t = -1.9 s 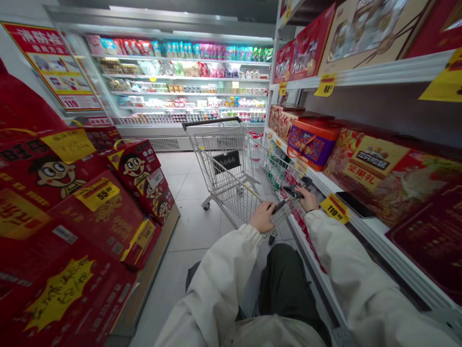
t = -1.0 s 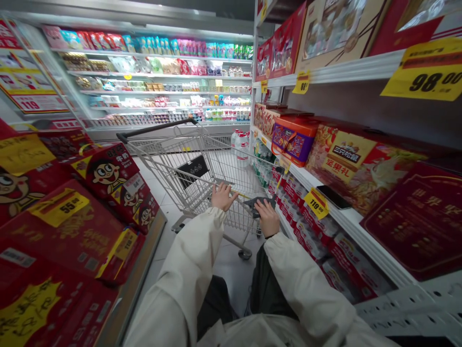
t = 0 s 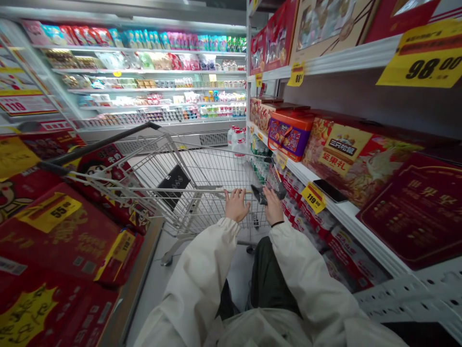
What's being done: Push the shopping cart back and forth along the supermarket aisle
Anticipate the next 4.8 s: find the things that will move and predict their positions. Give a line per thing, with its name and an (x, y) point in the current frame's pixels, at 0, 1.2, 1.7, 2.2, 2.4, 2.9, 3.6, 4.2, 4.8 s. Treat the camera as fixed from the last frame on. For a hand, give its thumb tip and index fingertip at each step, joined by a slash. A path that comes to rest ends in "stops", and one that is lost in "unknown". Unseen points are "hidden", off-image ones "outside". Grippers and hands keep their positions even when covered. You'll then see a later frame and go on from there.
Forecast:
metal wire shopping cart: (195, 191) (187, 200) (189, 199) (191, 198) (192, 199) (196, 197) stops
dark gray cloth: (261, 195) (261, 198) (268, 191) (230, 196) (250, 191) (224, 196) (250, 177) (269, 186) (254, 191)
left hand: (249, 202)/(246, 190) (250, 212)/(249, 193) (193, 217)/(195, 200) (198, 214)/(198, 197) (200, 215)/(200, 197) (211, 212)/(211, 193) (185, 219)/(187, 200) (176, 219)/(178, 202) (175, 221)/(177, 204)
right hand: (269, 206)/(262, 188) (272, 208)/(261, 192) (274, 201)/(270, 187) (241, 204)/(232, 191) (258, 200)/(250, 186) (236, 205)/(224, 191) (258, 188)/(252, 172) (273, 190)/(270, 179) (257, 196)/(252, 186)

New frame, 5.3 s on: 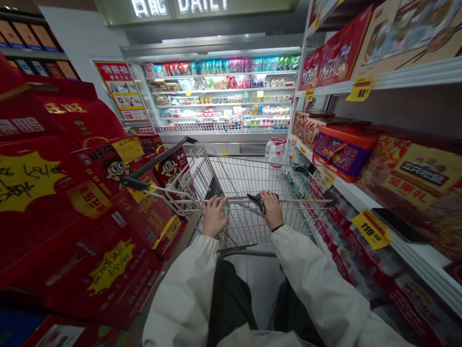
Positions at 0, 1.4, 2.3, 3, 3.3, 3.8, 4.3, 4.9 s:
dark gray cloth: (258, 201) (235, 205) (201, 211) (201, 208) (228, 207) (257, 204) (290, 200) (236, 206)
left hand: (226, 216)/(229, 200) (203, 217)/(205, 196) (192, 217)/(194, 195) (190, 210)/(194, 194) (198, 209)/(196, 192) (226, 208)/(226, 197) (230, 208)/(230, 198) (220, 209)/(223, 194)
right hand: (269, 208)/(260, 194) (247, 208)/(237, 195) (207, 211)/(203, 197) (209, 211)/(203, 197) (236, 213)/(229, 196) (270, 215)/(261, 194) (299, 211)/(293, 191) (246, 215)/(236, 198)

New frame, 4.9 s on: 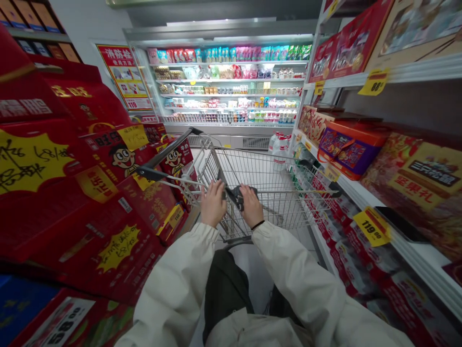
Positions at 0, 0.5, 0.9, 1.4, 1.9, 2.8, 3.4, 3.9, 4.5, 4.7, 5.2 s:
dark gray cloth: (238, 197) (216, 202) (219, 201) (233, 201) (236, 201) (246, 205) (257, 206) (259, 202) (260, 205) (261, 203) (258, 205)
left hand: (222, 199)/(226, 184) (205, 197)/(212, 190) (206, 197)/(213, 190) (221, 204)/(227, 191) (226, 207)/(228, 192) (226, 208)/(229, 192) (245, 210)/(248, 190) (244, 210)/(246, 191) (239, 211)/(244, 193) (237, 212)/(242, 193) (229, 212)/(235, 194)
right hand: (247, 206)/(238, 189) (225, 207)/(216, 200) (225, 207)/(216, 200) (236, 208)/(227, 202) (240, 209)/(230, 202) (256, 211)/(243, 204) (266, 215)/(254, 203) (271, 210)/(257, 200) stops

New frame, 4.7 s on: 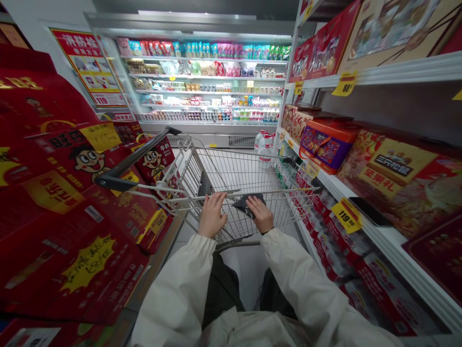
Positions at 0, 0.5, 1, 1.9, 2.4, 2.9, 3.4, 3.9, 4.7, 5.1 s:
dark gray cloth: (246, 202) (243, 205) (242, 206) (249, 207) (254, 205) (257, 208) (272, 191) (267, 193) (248, 208) (251, 207)
left hand: (222, 213)/(227, 194) (213, 214)/(220, 195) (231, 210)/(235, 193) (235, 212)/(242, 194) (232, 214)/(239, 196) (234, 213)/(238, 196) (232, 213)/(237, 195) (223, 209)/(228, 194) (234, 209)/(242, 195) (233, 210)/(241, 195)
right hand: (258, 210)/(244, 201) (255, 211)/(242, 203) (252, 212)/(240, 203) (260, 214)/(247, 204) (264, 214)/(253, 204) (268, 217)/(256, 205) (278, 192)/(274, 189) (274, 201)/(270, 187) (253, 214)/(246, 205) (258, 215)/(250, 205)

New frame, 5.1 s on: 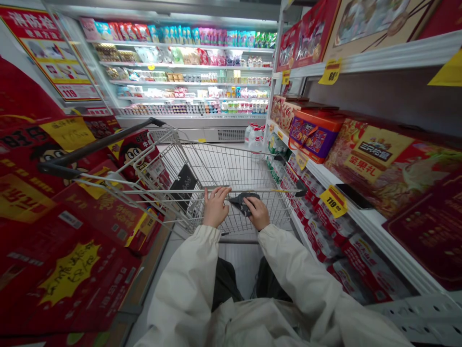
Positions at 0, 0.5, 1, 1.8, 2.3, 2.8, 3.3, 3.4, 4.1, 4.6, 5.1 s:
dark gray cloth: (243, 201) (247, 202) (254, 203) (262, 203) (268, 197) (269, 200) (275, 200) (276, 200) (280, 200) (281, 200) (289, 209)
left hand: (224, 205)/(232, 190) (223, 205)/(230, 190) (223, 205)/(230, 190) (246, 196)/(249, 182) (256, 198)/(263, 189) (254, 201)/(261, 189) stops
right hand: (250, 208)/(242, 199) (255, 208)/(246, 200) (261, 208)/(254, 199) (272, 210)/(263, 200) (276, 206)/(267, 196) (279, 207)/(271, 198) (285, 209)/(276, 197) (287, 209)/(277, 197) (292, 210)/(282, 198) (292, 211)/(282, 198) (300, 219)/(291, 206)

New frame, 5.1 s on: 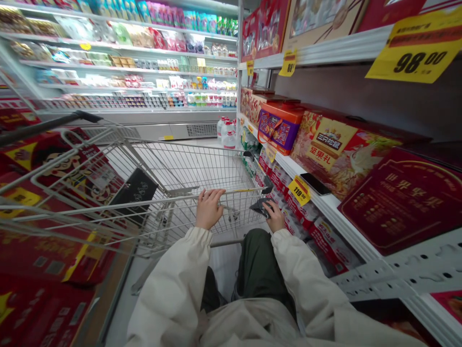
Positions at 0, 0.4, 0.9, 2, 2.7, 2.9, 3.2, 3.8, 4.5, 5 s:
dark gray cloth: (261, 206) (254, 208) (250, 208) (242, 207) (239, 207) (239, 207) (236, 206) (234, 215) (230, 206) (226, 209)
left hand: (219, 205)/(226, 191) (220, 205)/(226, 191) (222, 205)/(228, 190) (211, 208)/(213, 191) (194, 212)/(198, 194) (198, 210)/(200, 192) (202, 211)/(203, 192) (203, 214)/(204, 195) (193, 213)/(192, 193) (192, 215)/(192, 193)
right hand: (271, 214)/(262, 203) (264, 215)/(255, 206) (260, 213)/(251, 206) (256, 213)/(244, 203) (250, 211)/(238, 203) (250, 212)/(237, 204) (247, 211)/(235, 203) (245, 216)/(233, 210) (243, 211)/(230, 203) (238, 214)/(225, 206)

